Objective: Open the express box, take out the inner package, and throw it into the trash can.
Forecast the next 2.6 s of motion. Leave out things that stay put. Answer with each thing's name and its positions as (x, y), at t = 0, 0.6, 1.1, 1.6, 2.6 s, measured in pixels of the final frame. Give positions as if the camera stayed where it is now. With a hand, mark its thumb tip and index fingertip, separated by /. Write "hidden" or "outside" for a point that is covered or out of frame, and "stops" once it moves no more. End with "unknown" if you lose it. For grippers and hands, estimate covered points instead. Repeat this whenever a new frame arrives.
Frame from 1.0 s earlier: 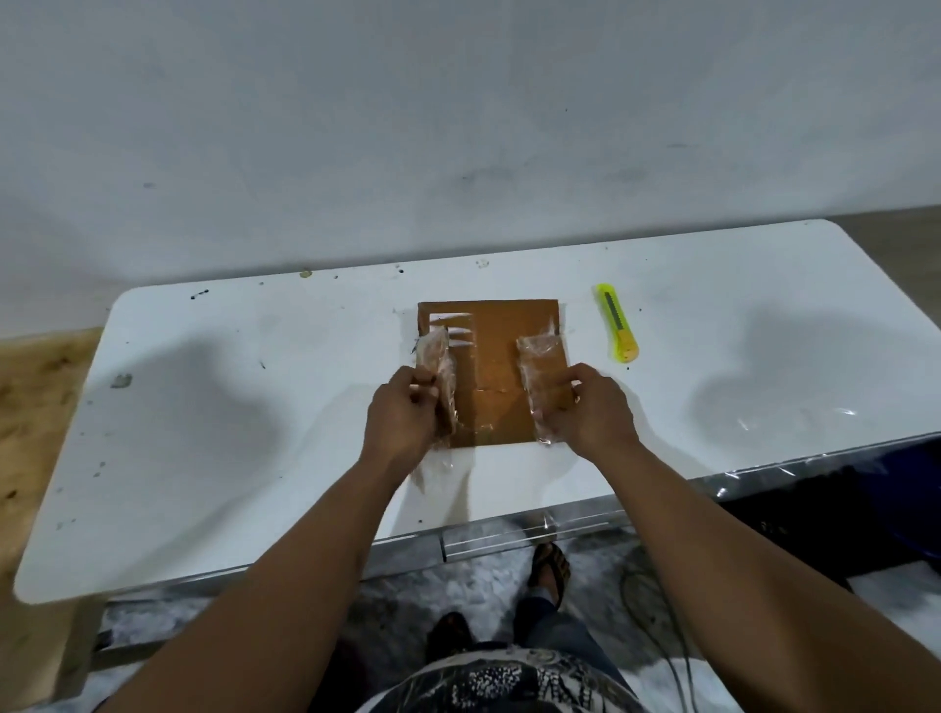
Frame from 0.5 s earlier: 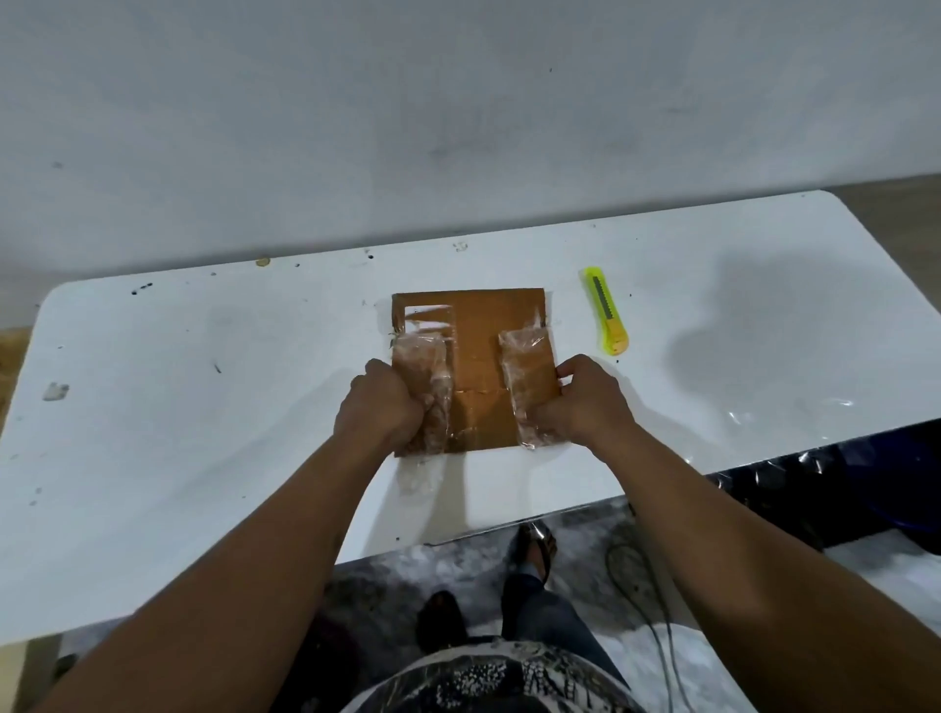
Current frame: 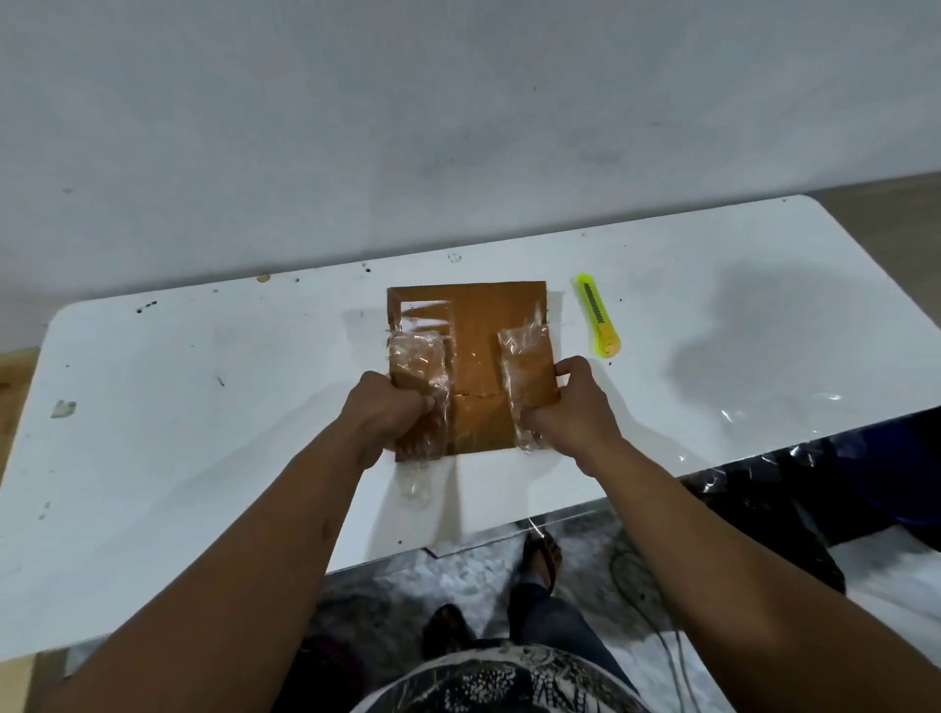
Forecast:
brown cardboard express box with clear tape: (472, 369) (593, 306) (887, 427) outside (792, 598)
left hand: (426, 400)/(419, 398) (528, 323)/(500, 286) (814, 414)/(803, 351) outside (771, 562)/(749, 565)
right hand: (512, 415)/(547, 373) (625, 372)/(686, 327) (931, 495)/outside outside (826, 637)/(822, 649)

